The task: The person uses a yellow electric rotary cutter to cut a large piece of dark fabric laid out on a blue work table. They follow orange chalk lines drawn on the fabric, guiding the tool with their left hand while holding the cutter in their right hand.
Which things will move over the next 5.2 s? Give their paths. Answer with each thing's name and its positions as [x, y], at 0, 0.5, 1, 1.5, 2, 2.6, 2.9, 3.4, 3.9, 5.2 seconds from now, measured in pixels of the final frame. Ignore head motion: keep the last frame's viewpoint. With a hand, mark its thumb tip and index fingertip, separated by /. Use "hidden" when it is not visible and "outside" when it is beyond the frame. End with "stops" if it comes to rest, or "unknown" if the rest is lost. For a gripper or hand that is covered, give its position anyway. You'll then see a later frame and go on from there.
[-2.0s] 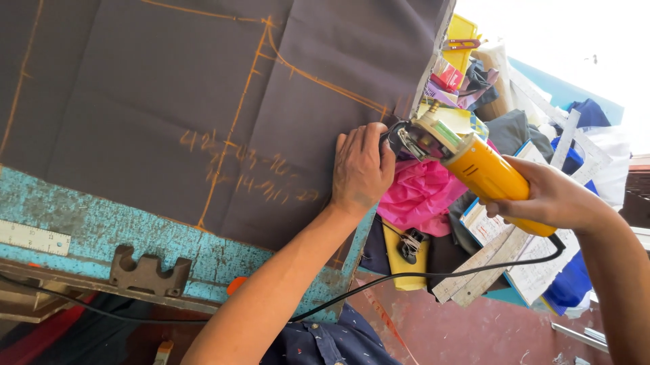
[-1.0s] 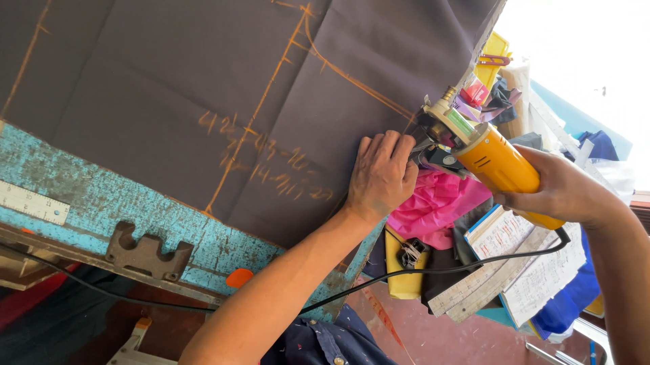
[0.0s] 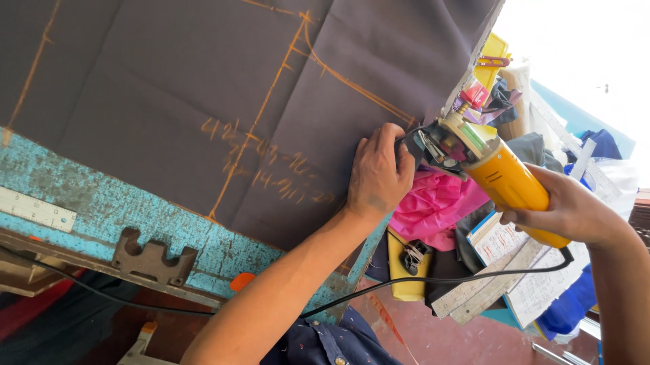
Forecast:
yellow electric rotary cutter: [498, 176] [493, 184] [491, 174] [491, 169] [494, 166] [494, 161] [492, 159] [485, 154] [493, 159] [496, 166]
left hand: [401, 148]/[403, 140] [401, 142]/[398, 127] [401, 146]/[401, 133] [427, 203]/[435, 196] [391, 184]/[394, 155] [388, 185]/[393, 155] [387, 185]/[391, 155] [355, 154]/[354, 107] [381, 179]/[374, 131] [383, 161]/[381, 138]
right hand: [509, 219]/[496, 189] [499, 220]/[485, 196] [494, 209]/[483, 184] [494, 207]/[484, 183] [492, 199]/[493, 179] [493, 196]/[502, 173] [492, 194]/[502, 172] [483, 189]/[491, 165] [492, 193]/[500, 173] [494, 201]/[503, 181]

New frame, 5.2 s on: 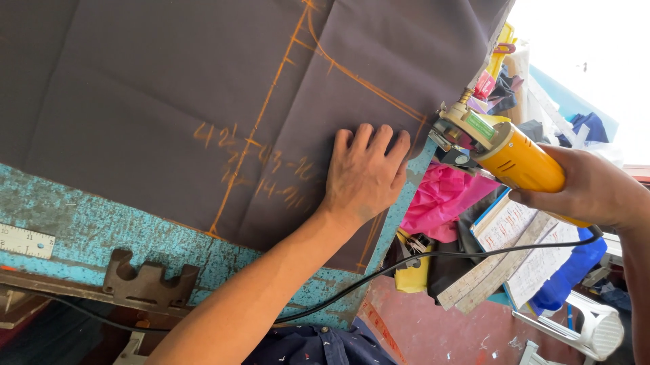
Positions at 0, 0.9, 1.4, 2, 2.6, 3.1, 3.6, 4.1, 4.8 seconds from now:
yellow electric rotary cutter: [514, 160] [502, 148] [495, 139] [477, 127] [446, 112] [425, 99] [411, 102] [392, 99] [378, 80]
left hand: [403, 161]/[403, 136] [360, 131]/[344, 69] [348, 135]/[331, 66] [346, 136]/[329, 64] [329, 127]/[309, 55] [316, 111]/[301, 44] [308, 101]/[298, 39] [305, 99]/[295, 35] [304, 99]/[296, 33]
right hand: [514, 196]/[520, 175] [503, 186]/[510, 161] [494, 177]/[502, 152] [475, 167]/[481, 138] [446, 153]/[456, 135] [421, 140]/[430, 125] [401, 139]/[413, 129] [377, 131]/[391, 127] [359, 111]/[373, 112]

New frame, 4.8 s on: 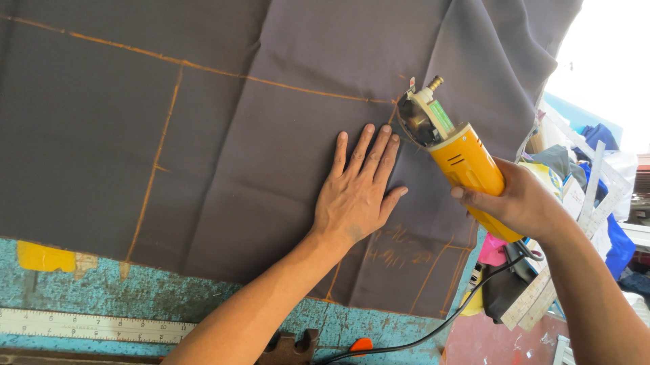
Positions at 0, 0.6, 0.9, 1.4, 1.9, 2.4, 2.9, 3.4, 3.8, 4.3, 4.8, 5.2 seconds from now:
yellow electric rotary cutter: [464, 164] [462, 156] [462, 153] [462, 150] [469, 162] [471, 162] [467, 164] [462, 167] [461, 167] [465, 168] [471, 149] [481, 114]
left hand: [407, 187]/[396, 137] [406, 186]/[395, 136] [406, 186]/[395, 136] [406, 185]/[394, 134] [407, 186]/[393, 136] [436, 85]/[453, 59] [482, 69]/[447, 93] [482, 74]/[437, 100] [478, 74]/[435, 101] [424, 150]/[416, 130] [404, 195]/[401, 152] [402, 194]/[399, 152]
right hand: [455, 194]/[458, 187] [451, 183]/[454, 176] [451, 179]/[453, 173] [451, 180]/[452, 172] [462, 192]/[459, 181] [454, 190]/[461, 180] [456, 195]/[457, 185] [449, 193]/[454, 188] [449, 195]/[454, 187] [451, 200]/[455, 185] [468, 183]/[471, 165] [491, 151]/[490, 133]

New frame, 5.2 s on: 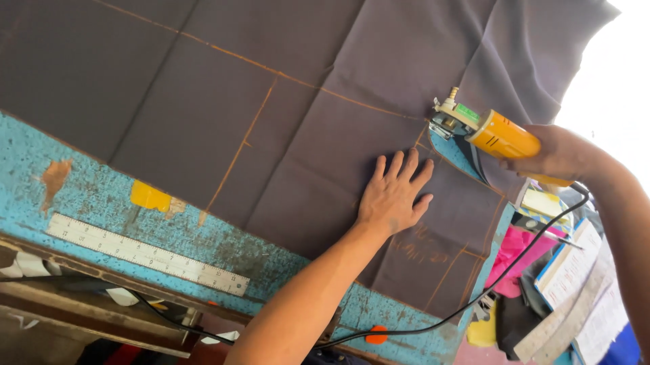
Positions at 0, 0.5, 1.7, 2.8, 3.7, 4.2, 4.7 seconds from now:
yellow electric rotary cutter: [499, 137] [493, 123] [485, 117] [449, 109] [416, 98] [395, 93] [376, 86]
left hand: [430, 195]/[429, 160] [429, 195]/[428, 161] [428, 196]/[426, 160] [354, 164]/[331, 115] [347, 162]/[323, 112] [325, 153]/[297, 103] [314, 154]/[288, 106]
right hand: [507, 166]/[506, 154] [507, 152]/[514, 136] [498, 144]/[508, 130] [458, 137]/[458, 117] [423, 127]/[424, 110] [401, 120]/[403, 108] [381, 114]/[384, 104]

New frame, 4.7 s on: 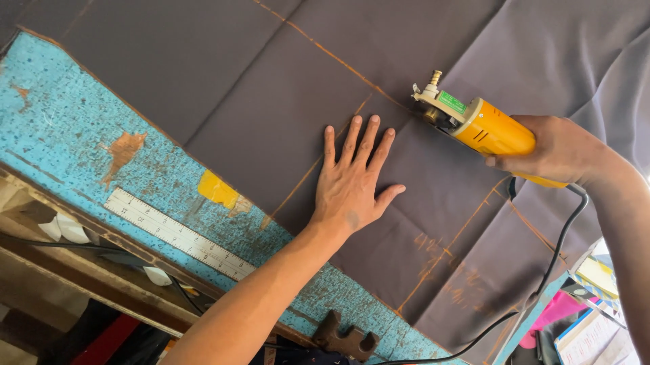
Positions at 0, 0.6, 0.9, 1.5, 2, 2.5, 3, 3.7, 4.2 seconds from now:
yellow electric rotary cutter: [490, 131] [468, 117] [458, 110] [437, 93] [418, 81] [401, 68] [375, 49] [341, 24] [321, 7]
left hand: [404, 186]/[390, 130] [372, 158]/[355, 102] [372, 158]/[354, 101] [321, 110]/[291, 51] [316, 109]/[287, 51] [305, 96]/[270, 35] [286, 85]/[249, 25] [261, 55]/outside [192, 9]/outside
right hand: [489, 163]/[489, 149] [469, 149]/[472, 137] [458, 140]/[462, 130] [435, 127]/[439, 117] [417, 113]/[429, 112] [399, 100]/[417, 100] [370, 80]/[384, 78] [338, 56]/[361, 62] [317, 40]/[338, 47]

